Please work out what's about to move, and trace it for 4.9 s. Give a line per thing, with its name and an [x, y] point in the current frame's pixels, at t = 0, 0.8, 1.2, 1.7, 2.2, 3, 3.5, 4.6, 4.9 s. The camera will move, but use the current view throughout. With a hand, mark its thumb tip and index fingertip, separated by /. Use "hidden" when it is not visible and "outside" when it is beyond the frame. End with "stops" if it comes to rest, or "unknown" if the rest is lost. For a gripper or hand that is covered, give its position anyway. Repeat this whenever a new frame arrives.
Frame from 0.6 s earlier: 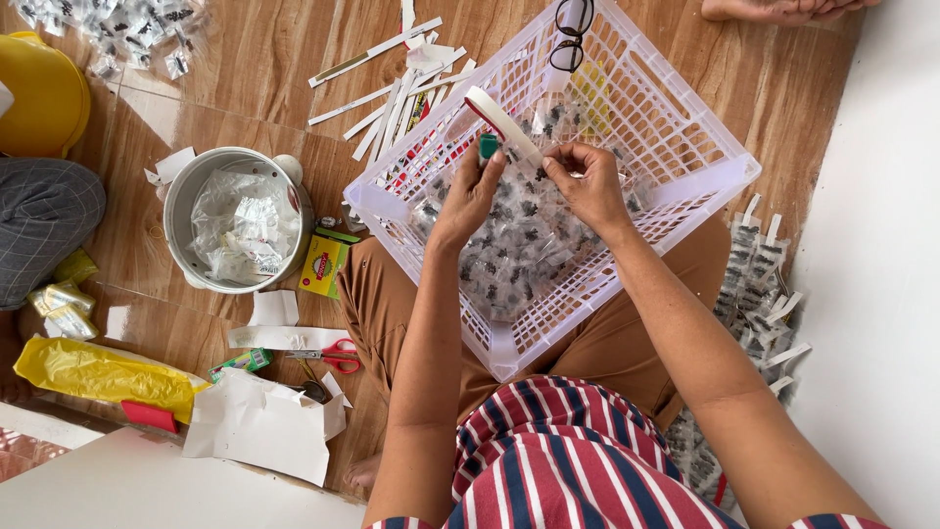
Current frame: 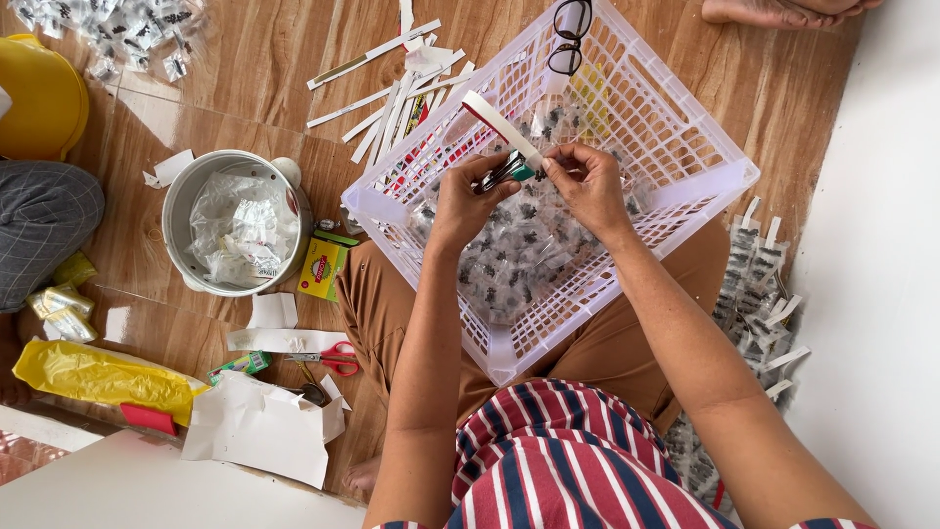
small green stapler: [508, 170] [484, 156] [518, 171] [518, 180] [523, 234] [497, 218] [487, 174] [450, 160] [464, 160]
white and red cardboard strip: [499, 122] [503, 114] [502, 121] [494, 128] [526, 172] [517, 167] [536, 131] [479, 85] [492, 99]
left hand: [524, 183]/[511, 152] [507, 171]/[485, 140] [524, 179]/[517, 146] [524, 183]/[516, 164] [526, 235]/[530, 218] [518, 223]/[522, 212] [525, 193]/[515, 169] [493, 155]/[489, 153] [519, 156]/[506, 152]
right hand: [542, 160]/[545, 159] [549, 155]/[552, 155] [545, 159]/[547, 159] [536, 166]/[540, 163] [521, 186]/[525, 186] [510, 225]/[520, 214] [512, 169]/[519, 172] [541, 146]/[538, 148] [539, 158]/[529, 141]

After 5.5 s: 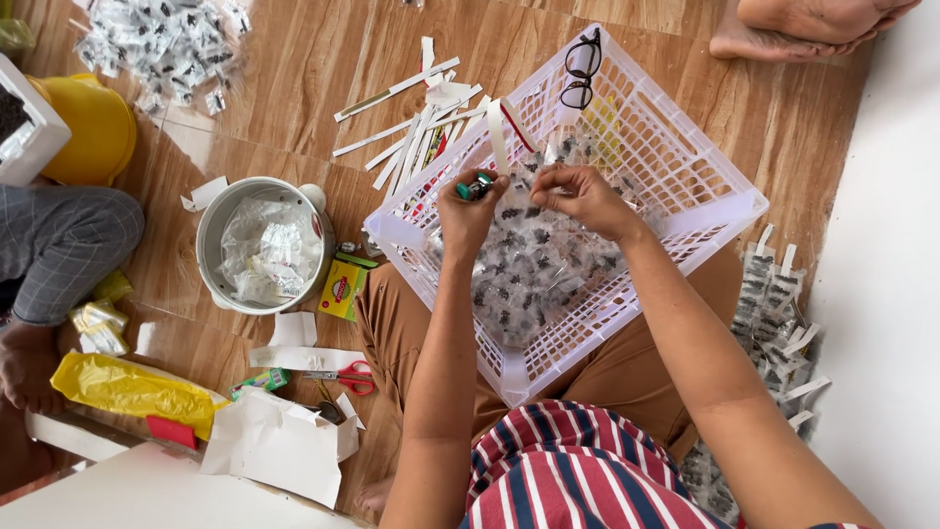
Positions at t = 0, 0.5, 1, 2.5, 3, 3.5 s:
small green stapler: [474, 187] [485, 190] [484, 190] [483, 189] [463, 189] [500, 192]
white and red cardboard strip: [496, 126] [496, 136] [489, 143] [496, 149] [508, 151] [509, 145]
left hand: [511, 181]/[503, 178] [515, 189]/[508, 178] [518, 187]/[503, 177] [515, 188]/[500, 177] [493, 186]/[479, 175] [521, 207]/[504, 174]
right hand: [530, 196]/[531, 190] [514, 201]/[521, 189] [510, 210]/[519, 203] [517, 205]/[522, 201] [525, 198]/[529, 191] [526, 195]/[527, 185]

